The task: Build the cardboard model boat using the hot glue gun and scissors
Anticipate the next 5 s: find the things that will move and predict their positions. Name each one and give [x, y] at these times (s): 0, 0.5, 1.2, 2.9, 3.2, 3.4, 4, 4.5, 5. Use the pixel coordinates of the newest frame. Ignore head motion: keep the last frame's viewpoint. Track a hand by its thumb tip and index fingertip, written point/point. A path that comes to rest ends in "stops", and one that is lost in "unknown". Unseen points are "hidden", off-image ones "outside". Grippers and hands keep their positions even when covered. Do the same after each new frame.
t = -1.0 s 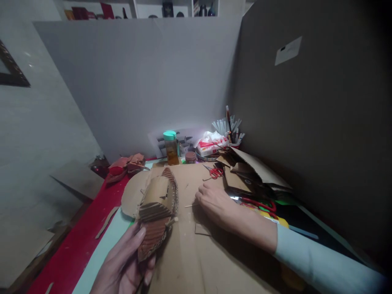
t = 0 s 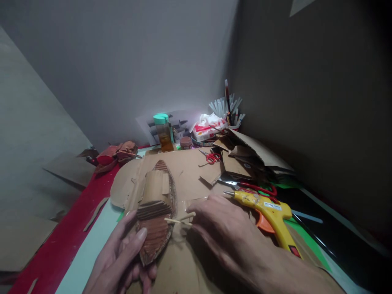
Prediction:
cardboard model boat: [150, 203] [153, 205] [153, 205] [153, 205] [153, 205] [153, 205] [153, 205] [153, 213] [156, 217]
wooden stick oar with cardboard blade: [179, 222] [179, 222] [175, 210] [153, 238] [163, 263] [147, 265] [106, 270] [137, 246] [140, 251]
small brown stick piece: [187, 216] [178, 207] [181, 203] [164, 224] [173, 215] [178, 216] [180, 218] [175, 214] [167, 224]
right hand: [200, 222]/[194, 232] [208, 224]/[180, 221] [207, 217]/[190, 219] [182, 222]/[163, 229] [182, 215]/[175, 226] [188, 217]/[179, 226] [193, 215]/[188, 231] [183, 215]/[182, 230] [178, 235]/[175, 247]

